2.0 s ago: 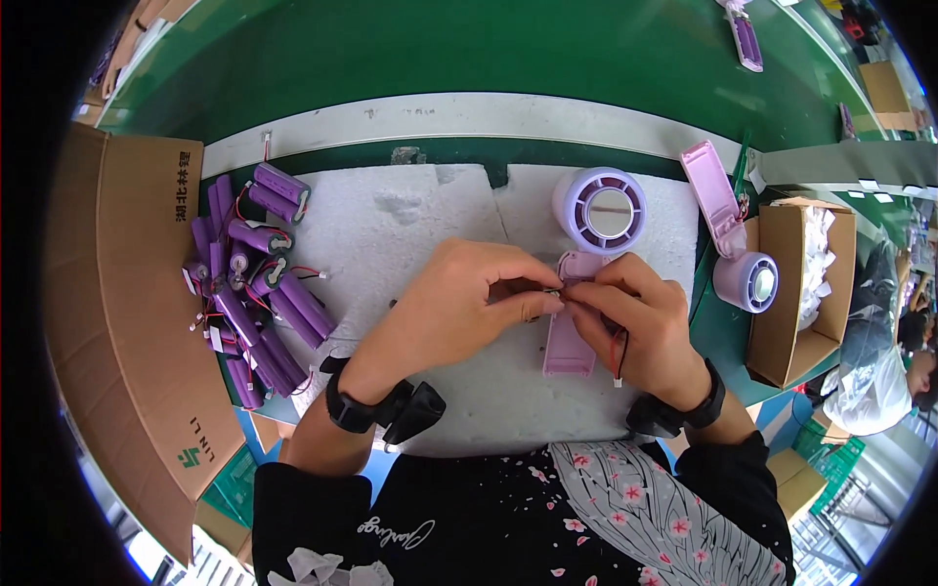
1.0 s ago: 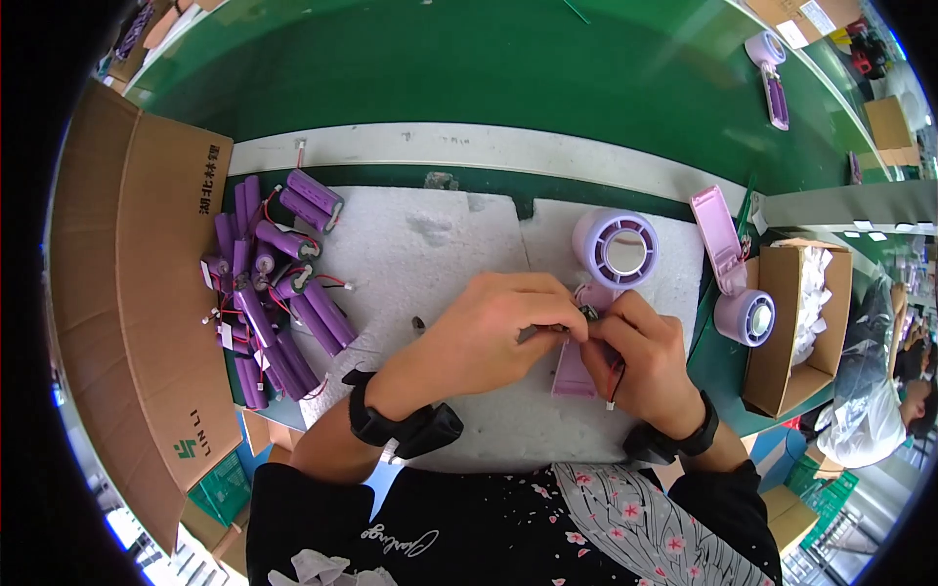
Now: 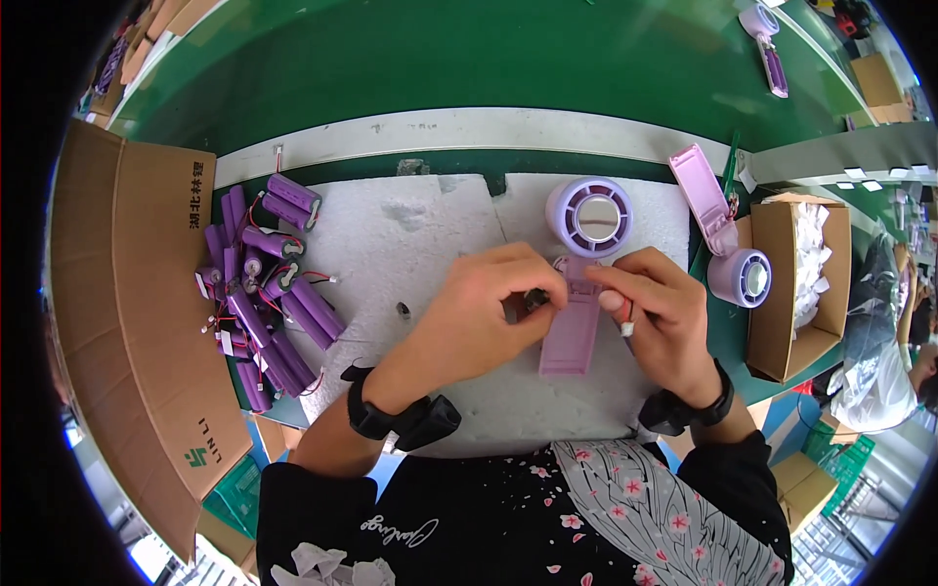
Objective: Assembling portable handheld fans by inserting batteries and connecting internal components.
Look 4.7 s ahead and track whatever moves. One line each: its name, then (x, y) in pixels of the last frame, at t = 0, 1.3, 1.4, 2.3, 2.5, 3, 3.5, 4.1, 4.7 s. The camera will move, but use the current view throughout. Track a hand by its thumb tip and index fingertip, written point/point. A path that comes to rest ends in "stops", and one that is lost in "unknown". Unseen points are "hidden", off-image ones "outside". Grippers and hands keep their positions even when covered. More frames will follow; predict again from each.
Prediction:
lilac handheld fan with open pink handle: hidden hidden hidden outside outside outside (388, 188) (397, 191) (397, 191)
purple battery pack with wires: (623, 308) (636, 302) (640, 301) (618, 332) (618, 332) (618, 332) (618, 332) (624, 319) (634, 311)
small green circuit board: (533, 300) (563, 293) (562, 295) (613, 296) (608, 290) (603, 291) (592, 306) (550, 290) (553, 296)
left hand: (554, 312)/(556, 303) (584, 324)/(584, 301) (585, 323)/(586, 300) (616, 311)/(627, 300) (611, 306)/(622, 294) (612, 310)/(621, 296) (600, 328)/(613, 315) (564, 313)/(574, 298) (548, 330)/(567, 296)
right hand: (598, 310)/(581, 287) (615, 315)/(607, 297) (613, 316)/(605, 297) outside outside outside (489, 239)/(416, 225) (618, 316)/(609, 288) (602, 320)/(586, 300)

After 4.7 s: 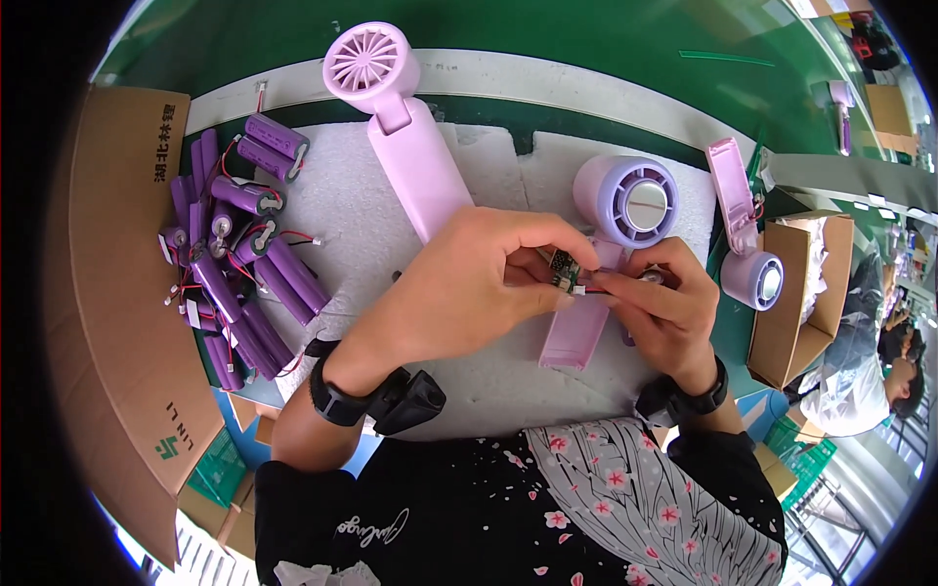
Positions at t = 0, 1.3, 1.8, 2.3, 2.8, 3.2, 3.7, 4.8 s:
purple battery pack with wires: (645, 293) (641, 308) (644, 302) (643, 301) (641, 310) (645, 318) (645, 315) (649, 324)
small green circuit board: (566, 271) (593, 274) (610, 270) (611, 272) (602, 272) (605, 274) (600, 278) (612, 273)
left hand: (558, 307)/(581, 272) (563, 295)/(604, 253) (564, 284)/(593, 261) (566, 284)/(598, 264) (570, 288)/(601, 264) (577, 298)/(598, 263) (576, 295)/(590, 261) (571, 286)/(613, 275)
right hand: (609, 299)/(598, 277) (599, 290)/(613, 253) (599, 290)/(622, 251) (598, 291)/(616, 250) (606, 285)/(623, 249) (610, 290)/(628, 260) (610, 291)/(619, 268) (602, 302)/(627, 271)

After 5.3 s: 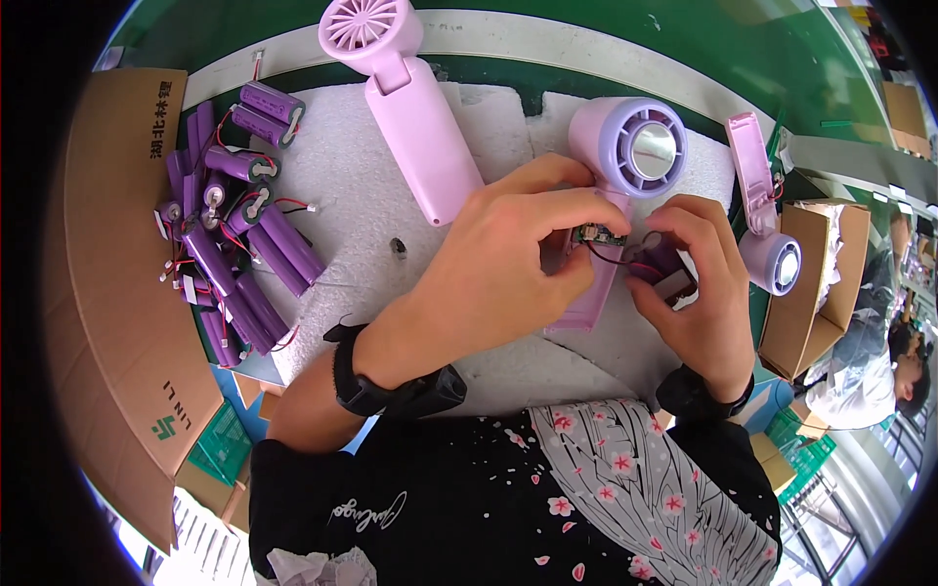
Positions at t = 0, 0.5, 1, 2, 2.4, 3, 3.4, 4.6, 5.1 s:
lilac handheld fan with open pink handle: (611, 205) (611, 207) (607, 208) (601, 199) (598, 194) (597, 193) (598, 193) (588, 194) (591, 193)
purple battery pack with wires: (663, 270) (652, 258) (650, 258) (654, 260) (633, 343) (652, 315) (586, 304) (578, 281) (579, 276)
small green circuit board: (595, 234) (594, 233) (598, 228) (594, 224) (594, 225) (604, 213) (608, 209) hidden hidden
left hand: (571, 249)/(617, 230) (567, 247)/(610, 228) (570, 245)/(611, 226) (571, 237)/(609, 216) (564, 232)/(605, 208) (579, 247)/(611, 212) (574, 243)/(611, 211) (586, 270)/(615, 217) (578, 263)/(618, 206)
right hand: (637, 286)/(652, 226) (664, 288)/(675, 271) (665, 279)/(673, 263) (648, 274)/(649, 204) (638, 387)/(613, 234) (649, 387)/(640, 251) (598, 342)/(603, 265) (595, 312)/(608, 226) (589, 307)/(603, 221)

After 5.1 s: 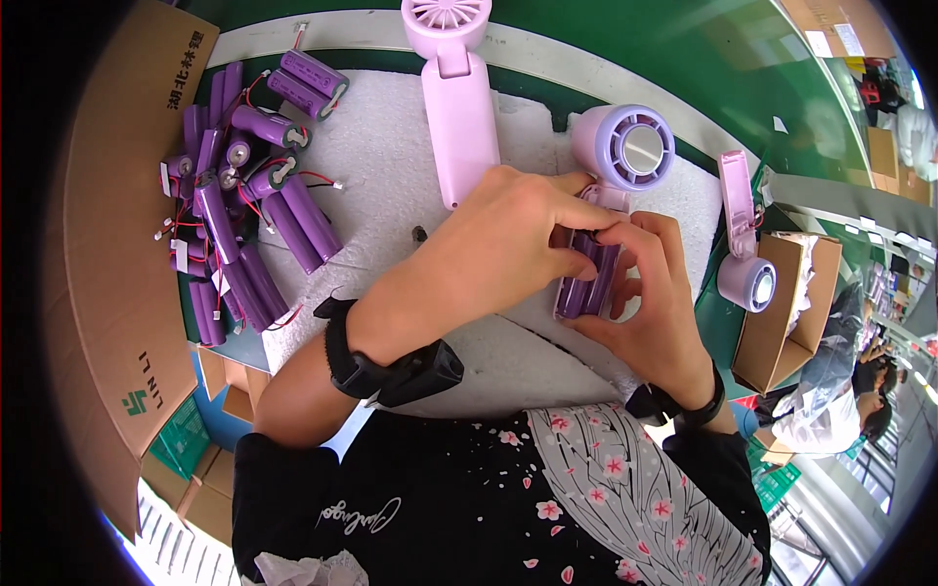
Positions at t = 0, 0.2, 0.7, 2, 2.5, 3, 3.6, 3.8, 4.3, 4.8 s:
lilac handheld fan with open pink handle: (607, 202) (607, 206) (655, 70) (837, 137) stops
lilac handheld fan with open pink handle: (457, 89) (457, 89) (457, 89) (622, 219) stops
purple battery pack with wires: (588, 277) (587, 280) (650, 114) (831, 153) stops
purple battery pack with wires: (308, 84) (308, 84) (308, 84) (299, 80) (414, 40) (685, 276) (656, 277) (658, 274) (661, 267) (666, 277)
small green circuit board: hidden hidden hidden (614, 222) (612, 234) (606, 243) (594, 235) (595, 230) (591, 207) (586, 197)
left hand: (576, 271)/(618, 221) (579, 268)/(625, 219) (577, 207)/(597, 147) (402, 91)/(365, 32) (464, 115)/(434, 17) (581, 265)/(627, 220) (579, 247)/(609, 220) (576, 247)/(610, 217) (574, 221)/(606, 196) (566, 231)/(610, 219)
right hand: (579, 316)/(602, 234) (580, 320)/(598, 249) (636, 219)/(669, 165) (620, 244)/(679, 173) (643, 246)/(680, 190) (642, 249)/(653, 220) (601, 256)/(614, 234) (603, 250)/(614, 228) (615, 244)/(623, 225) (617, 251)/(624, 216)

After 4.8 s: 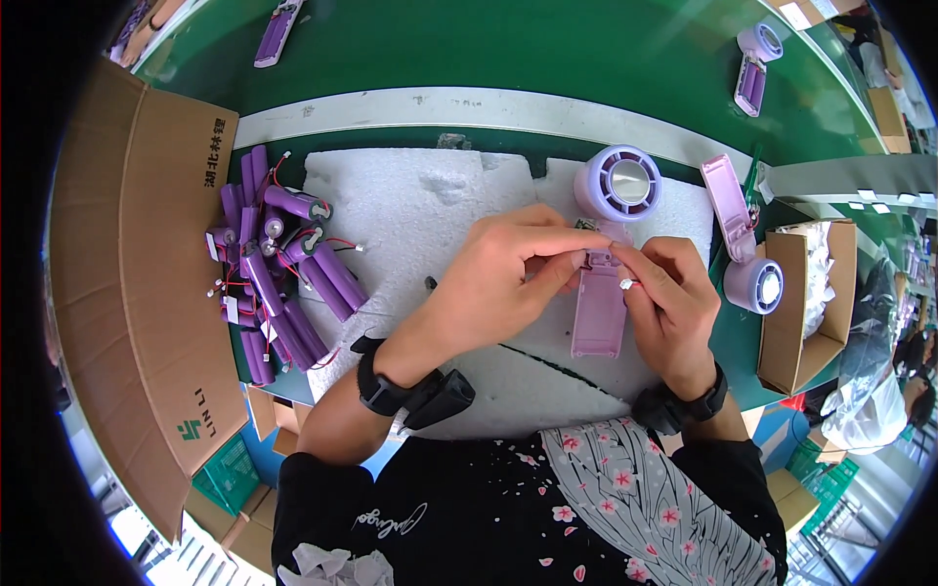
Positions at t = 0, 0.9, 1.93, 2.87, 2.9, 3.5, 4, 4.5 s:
small green circuit board: (588, 229) (588, 256) (575, 258) (600, 271) (602, 271) (610, 267) stops
left hand: (567, 262)/(605, 246) (590, 277)/(591, 273) (569, 290)/(587, 245) (568, 285)/(612, 251) (569, 285)/(612, 251) (572, 278)/(598, 250) stops
right hand: (620, 275)/(617, 242) (608, 287)/(610, 272) (615, 293)/(606, 275) (606, 305)/(603, 288) (607, 303)/(605, 285) (603, 289)/(613, 247) stops

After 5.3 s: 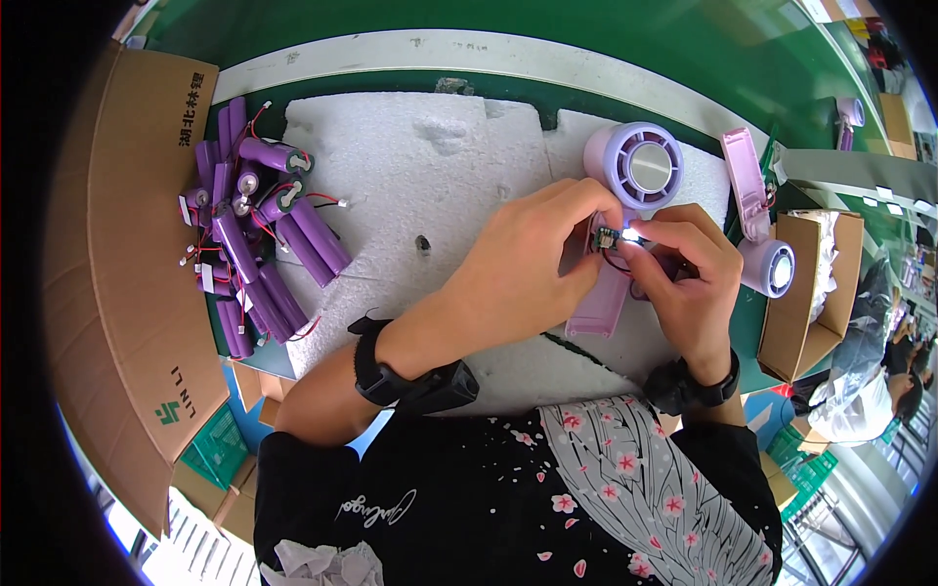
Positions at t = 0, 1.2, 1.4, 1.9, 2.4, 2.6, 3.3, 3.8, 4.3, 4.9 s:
lilac handheld fan with open pink handle: (617, 224) (613, 225) (612, 217) (595, 189) stops
purple battery pack with wires: (660, 270) (654, 277) (653, 281) (641, 241) (640, 239) (643, 240) (647, 245) (645, 239) (661, 295) (653, 310)
small green circuit board: (614, 237) (616, 247) (603, 239) (587, 215) (590, 210) (593, 210) (591, 207) (588, 204) (598, 211) (599, 216)
left hand: (592, 258)/(610, 223) (582, 247)/(625, 232) (573, 242)/(620, 226) (557, 223)/(603, 201) (563, 219)/(606, 198) (568, 218)/(606, 198) (568, 216)/(610, 195) (569, 217)/(608, 195) (571, 216)/(614, 191) (577, 228)/(617, 194)
right hand: (627, 250)/(634, 227) (617, 282)/(633, 231) (626, 297)/(635, 227) (654, 271)/(666, 256) (653, 257)/(663, 243) (659, 259)/(667, 244) (706, 263)/(715, 248) (662, 265)/(665, 207) (663, 365)/(635, 243) (664, 374)/(642, 226)

